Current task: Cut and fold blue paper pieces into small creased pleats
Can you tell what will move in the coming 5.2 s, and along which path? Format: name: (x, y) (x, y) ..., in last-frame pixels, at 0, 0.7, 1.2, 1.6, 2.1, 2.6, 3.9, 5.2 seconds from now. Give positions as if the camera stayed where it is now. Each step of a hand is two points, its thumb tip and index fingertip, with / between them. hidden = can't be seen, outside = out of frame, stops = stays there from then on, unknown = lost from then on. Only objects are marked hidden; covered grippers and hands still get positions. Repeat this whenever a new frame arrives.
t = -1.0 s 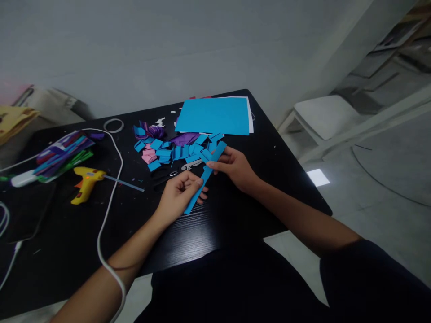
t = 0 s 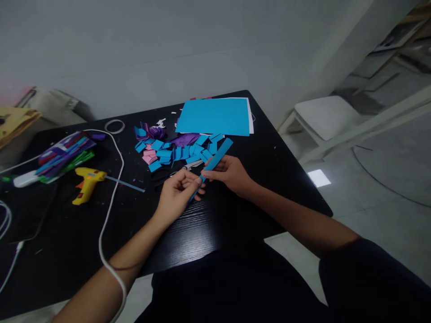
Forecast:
long blue paper strip: (211, 166) (218, 158) (220, 157) (224, 152) (226, 152) (222, 153) (207, 177) (198, 187)
right hand: (202, 176)/(206, 166) (204, 170)/(209, 162) (203, 174)/(207, 165) (208, 165)/(214, 156) (206, 169)/(210, 163) (216, 154)/(221, 148) (207, 163)/(209, 160) (200, 172)/(202, 169)

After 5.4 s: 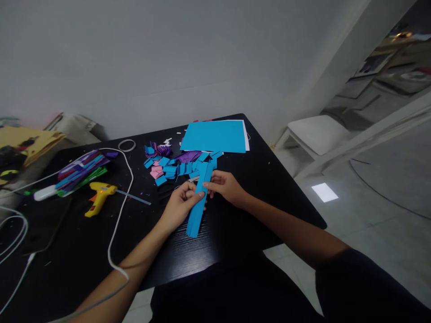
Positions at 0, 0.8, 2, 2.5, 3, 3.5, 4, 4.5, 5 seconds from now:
long blue paper strip: (200, 200) (208, 190) (208, 192) (206, 185) (203, 185) (204, 185) (205, 183) (205, 184) (199, 204)
left hand: (206, 193)/(197, 195) (214, 203)/(208, 203) (207, 204)/(213, 198) (205, 193)/(205, 205) (202, 191)/(201, 200) (204, 194)/(201, 205) (206, 197)/(202, 203) (207, 199)/(202, 206) (197, 191)/(206, 199)
right hand: (202, 187)/(204, 184) (210, 173)/(212, 178) (205, 182)/(209, 181) (205, 183)/(203, 182) (205, 190)/(204, 187) (207, 177)/(208, 185) (207, 175)/(208, 182) (208, 174)/(208, 181) (208, 177)/(203, 164)

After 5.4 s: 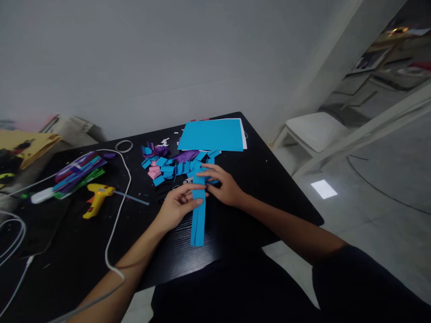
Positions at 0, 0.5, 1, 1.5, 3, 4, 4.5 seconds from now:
long blue paper strip: (199, 208) (198, 201) (195, 190) (193, 189) (204, 188) (197, 197) (198, 193)
left hand: (204, 201)/(206, 189) (199, 199)/(194, 185) (193, 187)/(184, 181) (189, 183)/(187, 174) (204, 193)/(200, 204) (203, 206)/(208, 200) (192, 198)/(190, 187)
right hand: (207, 185)/(196, 177) (203, 184)/(202, 181) (198, 189)/(192, 186) (198, 196)/(199, 184) (209, 178)/(211, 182) (204, 165)/(198, 158) (197, 182)/(201, 184)

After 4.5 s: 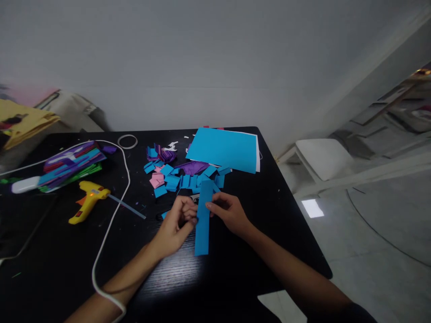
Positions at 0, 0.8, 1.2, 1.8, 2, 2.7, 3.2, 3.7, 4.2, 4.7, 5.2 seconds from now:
long blue paper strip: (203, 217) (198, 218) (197, 223) (194, 218) (194, 219) (196, 207) (196, 207) (196, 206) (197, 209) (199, 220) (198, 221)
left hand: (196, 221)/(196, 208) (197, 208)/(196, 207) (191, 205)/(195, 208) (192, 205)/(191, 194) (198, 208)/(194, 200) (196, 207)/(194, 200) (197, 207)/(193, 203) (195, 206)/(192, 202) (198, 212)/(199, 204) stops
right hand: (205, 205)/(208, 207) (202, 209)/(203, 206) (205, 204)/(202, 200) (196, 222)/(200, 214) (196, 222)/(199, 216) (205, 203)/(207, 196) (205, 204)/(205, 198) (206, 203)/(209, 200) (207, 202)/(209, 198) (204, 206)/(204, 204) (203, 209)/(203, 203)

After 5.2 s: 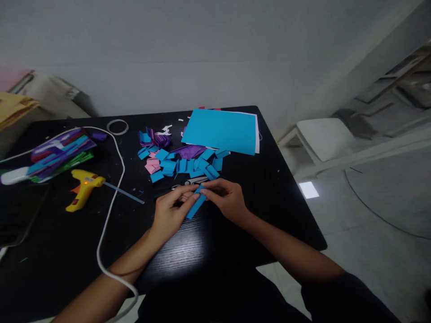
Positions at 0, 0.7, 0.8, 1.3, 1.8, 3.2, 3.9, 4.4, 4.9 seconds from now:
long blue paper strip: (196, 204) (195, 201) (194, 205) (202, 205) (206, 203) stops

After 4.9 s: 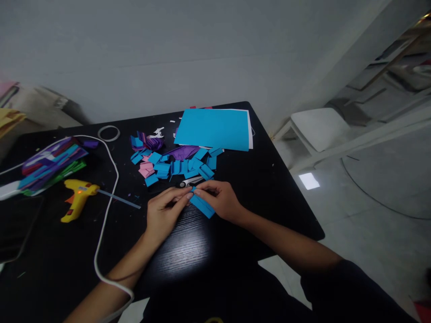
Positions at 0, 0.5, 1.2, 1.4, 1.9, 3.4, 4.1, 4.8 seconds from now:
long blue paper strip: (201, 204) (201, 206) (190, 195) (184, 191) stops
left hand: (191, 195)/(192, 190) (191, 194)/(191, 196) (180, 188)/(182, 191) (173, 185)/(175, 189) (171, 186)/(174, 188) (171, 184)/(173, 188) (173, 182)/(174, 194) (173, 183)/(174, 195)
right hand: (195, 191)/(192, 192) (193, 195)/(192, 196) (194, 196)/(192, 191) (196, 191)/(199, 186) (196, 193)/(201, 190) (196, 192)/(197, 193) (193, 195)/(197, 186) (195, 193)/(198, 182)

